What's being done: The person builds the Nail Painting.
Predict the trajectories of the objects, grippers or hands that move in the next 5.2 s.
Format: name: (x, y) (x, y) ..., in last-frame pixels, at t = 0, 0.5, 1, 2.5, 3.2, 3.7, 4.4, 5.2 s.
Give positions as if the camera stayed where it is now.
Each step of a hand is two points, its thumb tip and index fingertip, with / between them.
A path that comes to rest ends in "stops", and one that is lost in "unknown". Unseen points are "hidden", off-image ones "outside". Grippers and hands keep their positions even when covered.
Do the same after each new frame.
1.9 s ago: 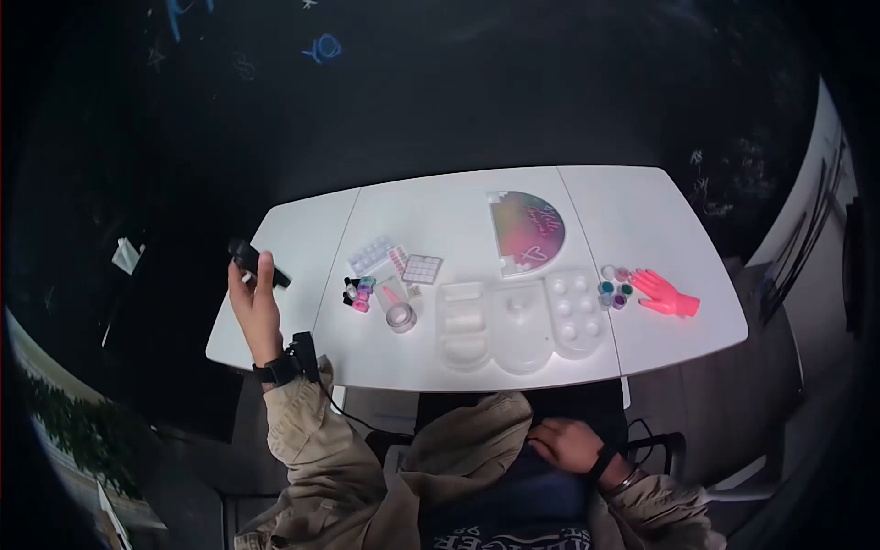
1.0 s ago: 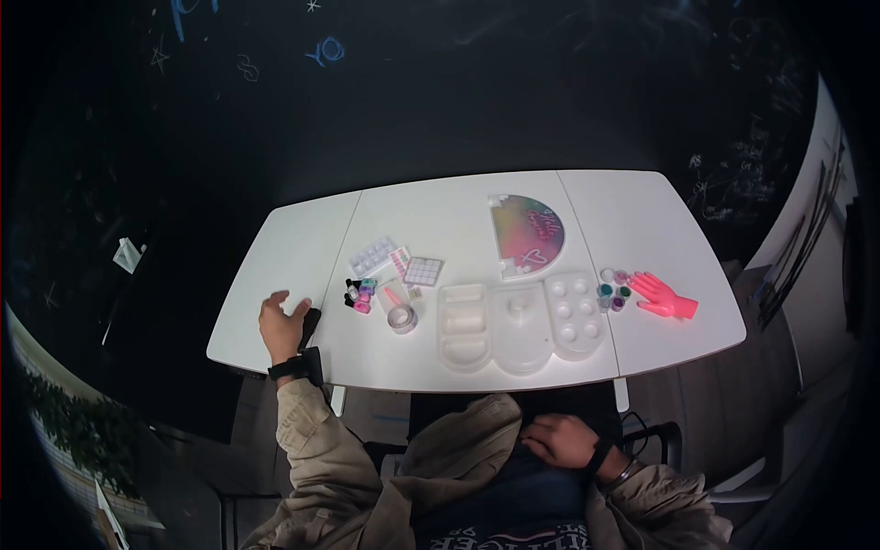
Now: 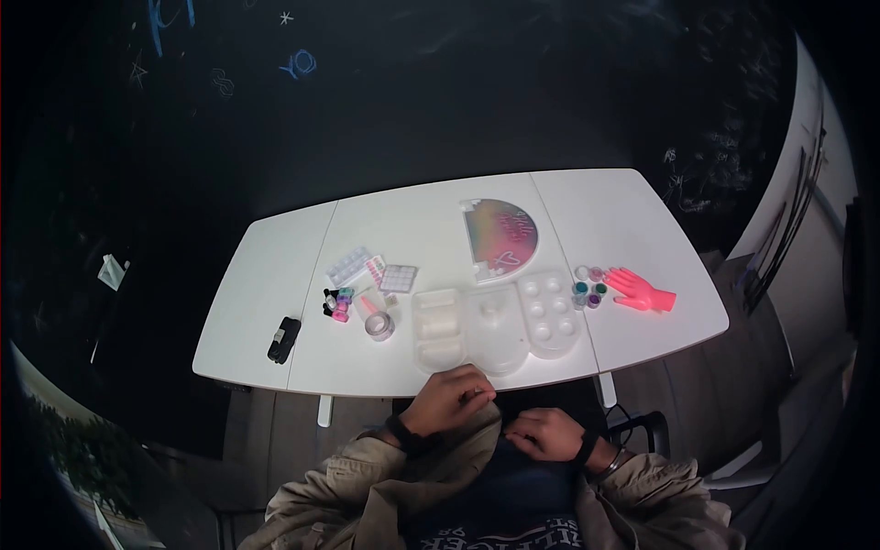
pink practice hand: (641, 293) (641, 293) (641, 293) (633, 254) (566, 280) (497, 291) (492, 303) (481, 315)
left hand: (492, 397)/(489, 392) (484, 386)/(482, 382) (478, 382)/(476, 377) (452, 358)/(448, 355) (452, 366)/(448, 365) (449, 373)/(448, 367) (449, 368)/(448, 360) (448, 364)/(447, 356)

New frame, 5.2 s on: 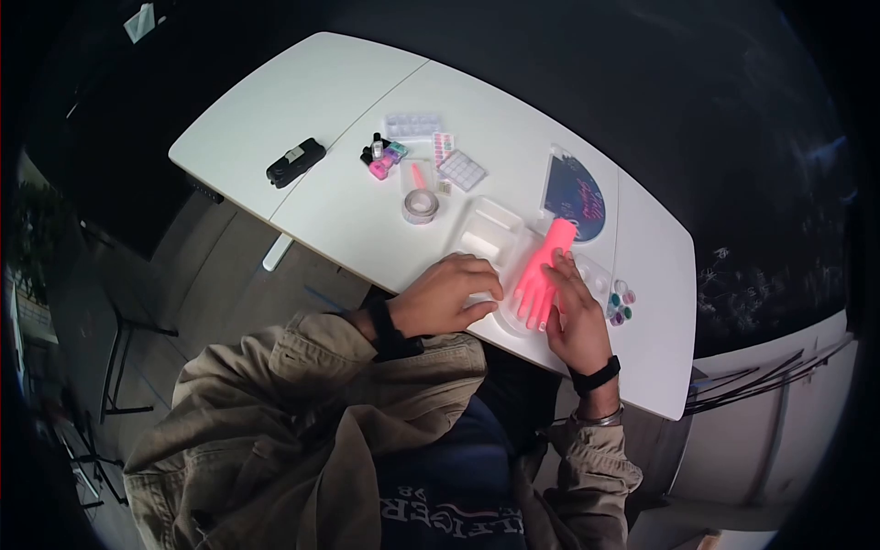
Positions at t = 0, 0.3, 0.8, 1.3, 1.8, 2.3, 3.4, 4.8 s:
pink practice hand: (540, 274) (530, 274) (516, 274) stops
purple glitter jar: (617, 319) (617, 319) (617, 319) (617, 319) (616, 320) (621, 306) (576, 281) (567, 284)
left hand: (490, 308)/(494, 299) (494, 308)/(495, 301) (481, 288)/(485, 284) (468, 268)/(469, 263) (465, 264)/(466, 258) (464, 266)/(467, 262) (465, 273)/(468, 268) (461, 276)/(463, 272)
right hand: (559, 311)/(545, 267) (556, 315)/(547, 269) (633, 306)/(637, 281) (627, 323)/(630, 309) (618, 325)/(619, 313) (622, 313)/(627, 304) (581, 298)/(580, 289) (626, 309)/(628, 295)

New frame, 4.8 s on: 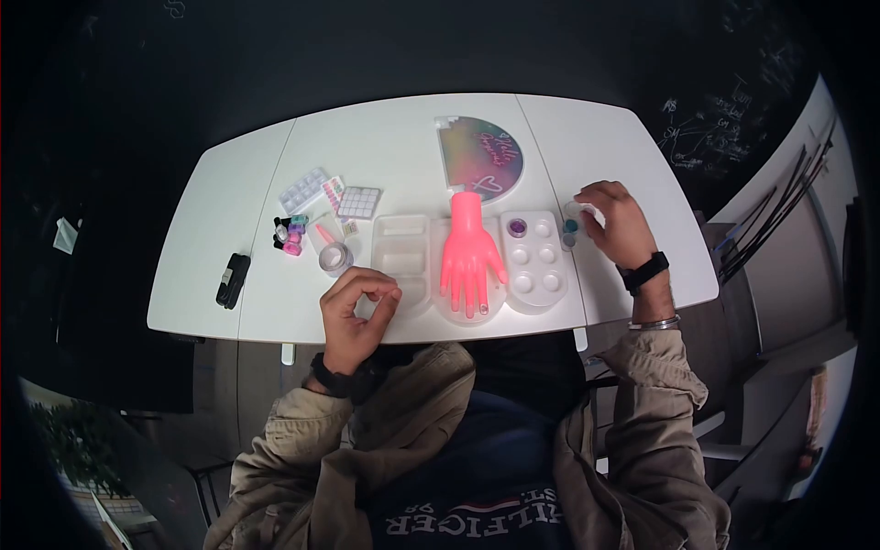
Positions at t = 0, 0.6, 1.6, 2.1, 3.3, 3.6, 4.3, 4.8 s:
pink glitter jar: (587, 210) (588, 214) (558, 223) (541, 233) stops
green glitter jar: (595, 230) (595, 230) (595, 230) (595, 230) (595, 230) (595, 230) (592, 235) (569, 241)
right hand: (588, 216)/(580, 201) (594, 220)/(595, 217) (558, 226)/(561, 220) (544, 237)/(548, 232) (581, 234)/(583, 223) (592, 238)/(596, 227) (592, 240)/(593, 229) (568, 249)/(567, 236)

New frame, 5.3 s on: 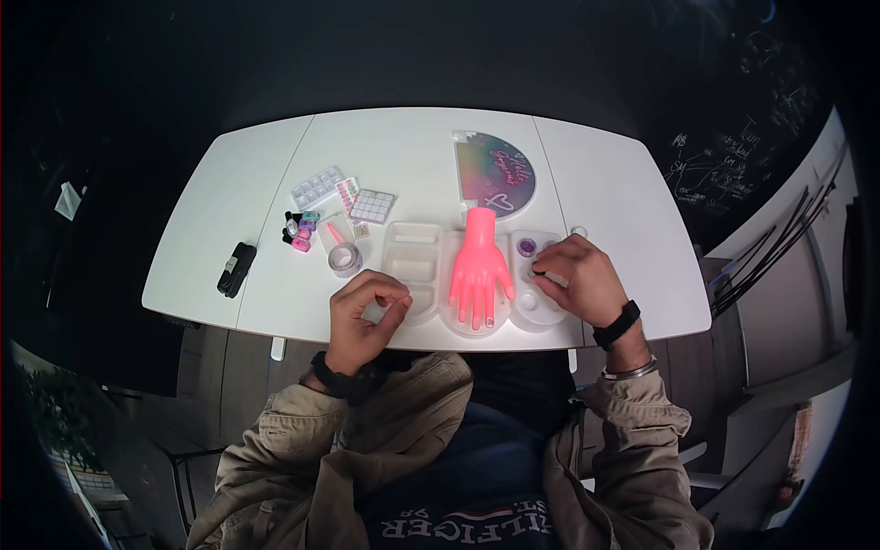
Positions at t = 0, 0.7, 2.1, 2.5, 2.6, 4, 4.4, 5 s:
teal glitter jar: hidden hidden (577, 253) (578, 254) (579, 254) (555, 277) stops
right hand: (538, 280)/(541, 271) (530, 283)/(531, 275) (582, 265)/(579, 254) (587, 263)/(585, 255) (587, 263)/(588, 255) (558, 288)/(560, 276) (572, 276)/(573, 266) (573, 274)/(573, 256)

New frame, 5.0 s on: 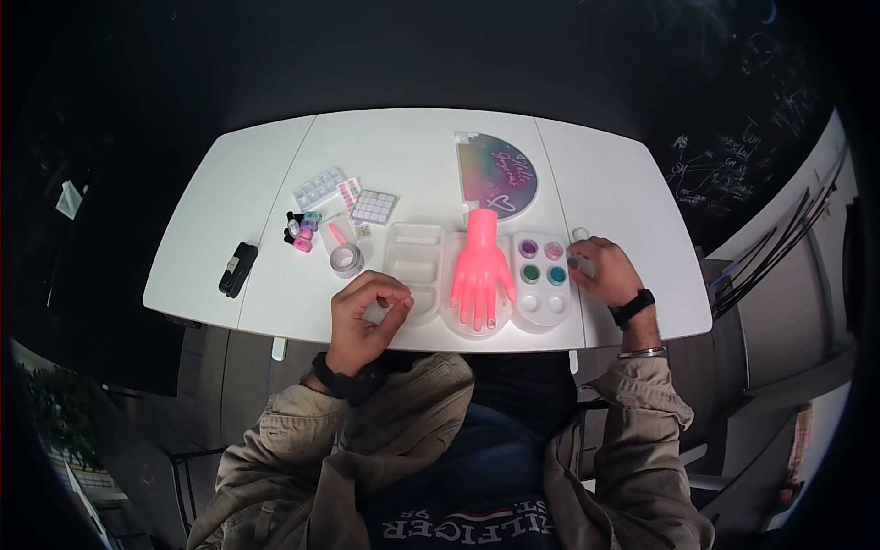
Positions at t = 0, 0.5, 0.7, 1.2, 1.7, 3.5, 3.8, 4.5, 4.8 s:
silver glitter jar: (573, 263) (576, 258) (576, 256) (575, 278) (579, 280) (533, 300) stops
right hand: (574, 271)/(573, 253) (577, 267)/(575, 253) (578, 263)/(575, 250) (581, 274)/(579, 259) (576, 291)/(576, 273) (535, 311)/(534, 290) (568, 269)/(577, 254) (587, 258)/(590, 234) (585, 261)/(585, 242)

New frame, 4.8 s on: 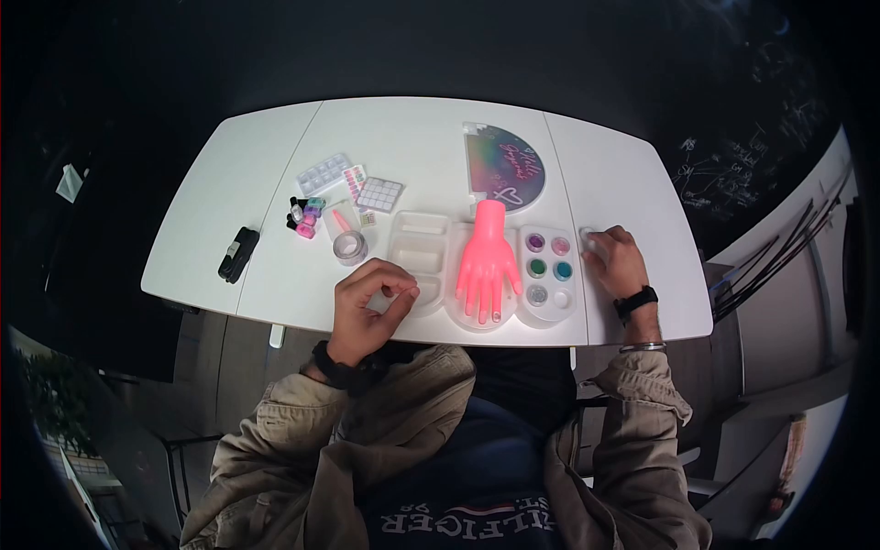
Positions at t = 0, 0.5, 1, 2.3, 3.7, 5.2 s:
white glitter jar: (587, 236) (590, 248) (564, 271) (560, 295) (591, 290) (591, 290)
left hand: (413, 291)/(410, 288) (413, 293)/(410, 290) (413, 292)/(410, 289) (413, 292)/(413, 287) (401, 209)/(403, 198) (483, 178)/(481, 129)
right hand: (589, 257)/(591, 238) (594, 256)/(597, 253) (572, 279)/(576, 267) (561, 305)/(568, 300) (601, 334)/(607, 331) (622, 373)/(631, 368)

